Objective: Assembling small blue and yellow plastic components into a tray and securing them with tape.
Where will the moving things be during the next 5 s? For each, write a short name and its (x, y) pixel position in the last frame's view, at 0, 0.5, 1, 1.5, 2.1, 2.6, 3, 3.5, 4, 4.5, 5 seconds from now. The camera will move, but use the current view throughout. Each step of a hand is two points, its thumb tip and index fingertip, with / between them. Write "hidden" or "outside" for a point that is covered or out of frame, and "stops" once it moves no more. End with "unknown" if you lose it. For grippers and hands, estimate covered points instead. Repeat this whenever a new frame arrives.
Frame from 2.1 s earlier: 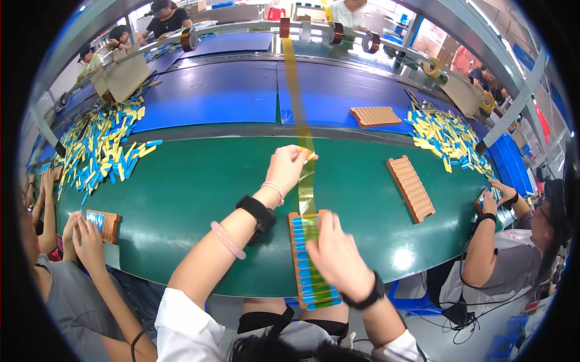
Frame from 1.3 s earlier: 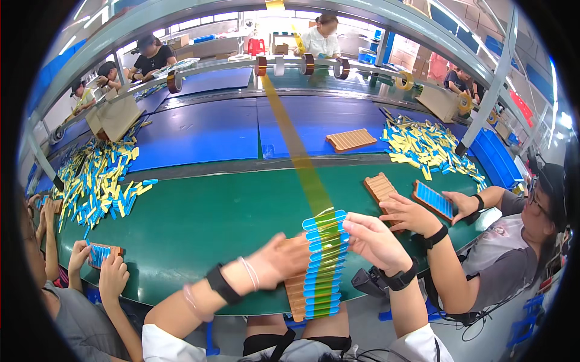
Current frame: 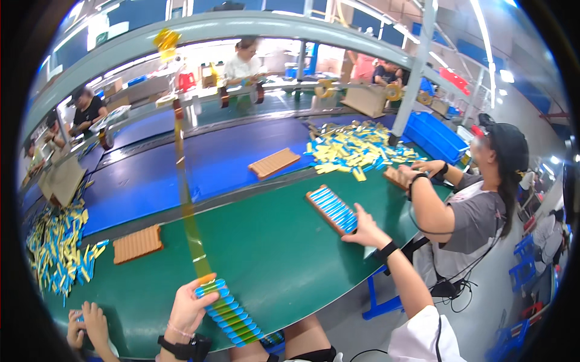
amber tape strip with blue plastic pieces: (227, 310) (215, 316) (218, 311) (238, 322) (290, 334) (277, 326) (276, 319) (274, 317) (262, 304) (261, 296) (268, 301)
orange grooved tray: (333, 210) (268, 283) (220, 286) (220, 286) (218, 291) (243, 310) (249, 301) stops
left hand: (217, 294)/(216, 276) (189, 284)/(198, 289) (195, 287)/(197, 289) (245, 332)/(242, 334) (248, 325)/(227, 311) (274, 357)/(249, 339) (274, 348)/(250, 330) (267, 348)/(272, 333) (267, 349)/(277, 334) (214, 220)/(215, 226) (224, 228)/(226, 231)
right hand: (345, 241)/(360, 204) (278, 324)/(297, 283) (218, 286)/(223, 276) (249, 326)/(252, 328) (288, 346)/(291, 347) (293, 341)/(299, 330) (290, 333)/(300, 325) (291, 332)/(301, 323) (276, 319)/(281, 308) (268, 324)/(271, 310) (230, 257)/(230, 242)

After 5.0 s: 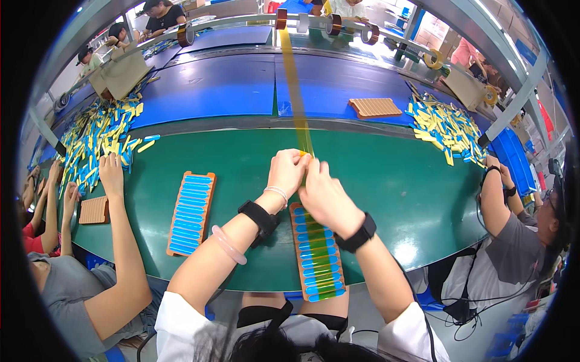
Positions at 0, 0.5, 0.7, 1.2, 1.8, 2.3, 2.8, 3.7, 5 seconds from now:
amber tape strip with blue plastic pieces: (317, 249) (312, 240) (290, 243) (283, 249) (308, 244) (315, 296) (312, 275) (311, 261) (308, 254)
orange grooved tray: (316, 252) (316, 252) (326, 272) (424, 156) stops
orange grooved tray: (191, 214) (191, 214) (191, 214) (189, 216) (256, 213) (268, 222) (304, 258) stops
left hand: (306, 154)/(305, 159) (285, 134)/(275, 115) (248, 176)/(270, 177) (201, 260)/(150, 240) (279, 257)/(227, 226) (264, 272)/(252, 247) (301, 314)/(285, 287) (297, 311)/(315, 306) (293, 251)/(278, 186)
right hand: (307, 189)/(313, 172) (345, 206)/(350, 184) (300, 237)/(313, 190) (372, 184)/(365, 163) (329, 204)/(318, 207) (317, 316)/(317, 314) (327, 307)/(337, 298) (327, 304)/(342, 297) (319, 293)/(328, 279)

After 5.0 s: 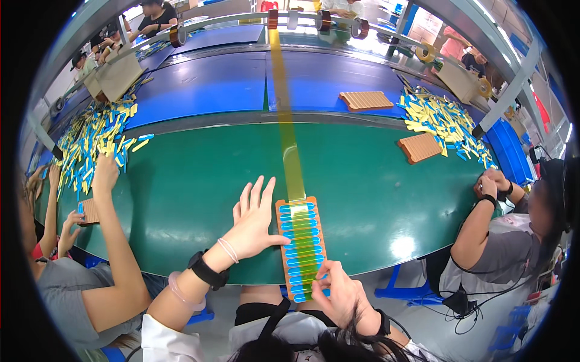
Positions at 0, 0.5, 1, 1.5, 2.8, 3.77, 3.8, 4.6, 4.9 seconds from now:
amber tape strip with blue plastic pieces: (304, 246) (305, 246) (300, 241) (304, 240) (302, 237) (284, 247) (278, 251) (284, 273) (289, 277)
orange grooved tray: (301, 246) (302, 245) (301, 243) (301, 243) (178, 148) stops
left hand: (288, 243)/(272, 178) (290, 245)/(265, 183) (294, 141)/(297, 147) (289, 138)/(295, 146) (194, 159)/(192, 133) (282, 209)/(281, 214) (281, 209)/(279, 214) (286, 287)/(286, 286) (291, 292)/(292, 287)
right hand: (314, 285)/(323, 270) (316, 284)/(323, 272) (306, 280)/(316, 262) (312, 178)/(319, 161) (319, 230)/(307, 221) (288, 209)/(285, 212) (287, 209)/(284, 212) (296, 289)/(301, 287) (304, 296)/(307, 293)

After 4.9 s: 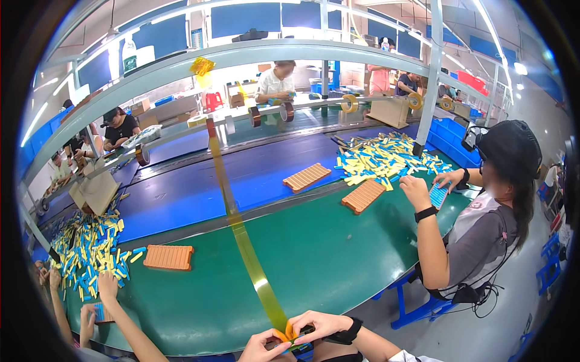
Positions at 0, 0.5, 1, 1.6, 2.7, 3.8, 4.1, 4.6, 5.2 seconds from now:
amber tape strip with blue plastic pieces: (285, 335) (284, 334) (275, 334) (269, 332) (248, 352) (294, 318) (298, 314) (292, 309) (284, 301)
orange grooved tray: (438, 195) (438, 195) (438, 195) (377, 228) (249, 303) (276, 300) (280, 295) stops
left hand: (289, 344)/(288, 341) (285, 346)/(286, 341) (280, 344)/(279, 337) (271, 342)/(273, 333) (244, 356)/(243, 354) (300, 350)/(273, 325) (300, 343)/(274, 320) (290, 347)/(306, 333) (289, 346)/(298, 328)
right hand: (298, 344)/(301, 342) (297, 343)/(298, 340) (290, 341)/(289, 338) (397, 260)/(412, 234) (272, 339)/(284, 307) (316, 335)/(319, 326) (316, 332)/(327, 322) (315, 330)/(327, 320) (303, 314)/(308, 305)

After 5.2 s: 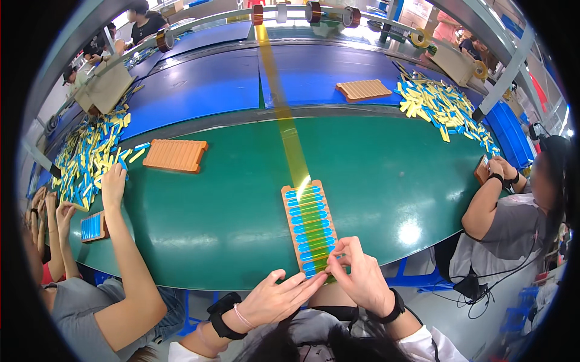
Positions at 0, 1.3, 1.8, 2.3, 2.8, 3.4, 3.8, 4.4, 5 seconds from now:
amber tape strip with blue plastic pieces: (313, 235) (310, 224) (314, 225) (286, 228) (283, 238) (284, 236) (305, 250) (334, 289) (328, 292)
orange grooved tray: (93, 227) (93, 227) (93, 227) (93, 227) (93, 227) (93, 227) (93, 227) (193, 222) (277, 230)
orange grooved tray: (310, 228) (310, 228) (310, 228) (326, 259) (408, 141) (412, 130) stops
left hand: (302, 294)/(320, 275) (291, 129)/(293, 133) (284, 155)/(285, 138) (248, 148)/(275, 155) (264, 195)/(285, 194) (270, 192)/(274, 197) (302, 226)/(302, 230) (207, 264)/(162, 254) (297, 279)/(249, 251)
right hand: (332, 259)/(341, 249) (314, 236)/(322, 219) (334, 180)/(335, 161) (304, 233)/(300, 185) (393, 158)/(379, 138) (283, 190)/(283, 200) (315, 220)/(315, 228) (337, 297)/(337, 295) (333, 297)/(334, 293)

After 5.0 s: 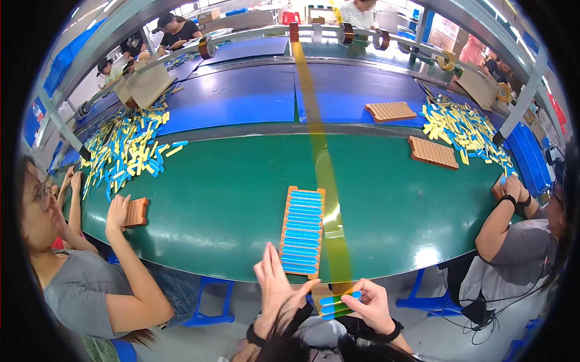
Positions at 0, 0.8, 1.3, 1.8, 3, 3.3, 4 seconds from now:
amber tape strip with blue plastic pieces: (341, 294) (337, 262) (338, 258) (337, 254) (333, 236) (335, 234) (342, 225)
orange grooved tray: (302, 232) (337, 239) (339, 234) (333, 233) stops
left hand: (314, 280)/(274, 248) (330, 295)/(315, 271) (325, 291)/(321, 266) (320, 294)/(342, 289) (325, 148)/(309, 141) (329, 134)/(331, 139) (334, 93)/(346, 99)
right hand: (344, 299)/(346, 295) (350, 289)/(364, 284) (352, 286)/(366, 282) (352, 285)/(365, 281) (350, 275)/(355, 259) (343, 272)/(350, 255) (370, 195)/(358, 186)

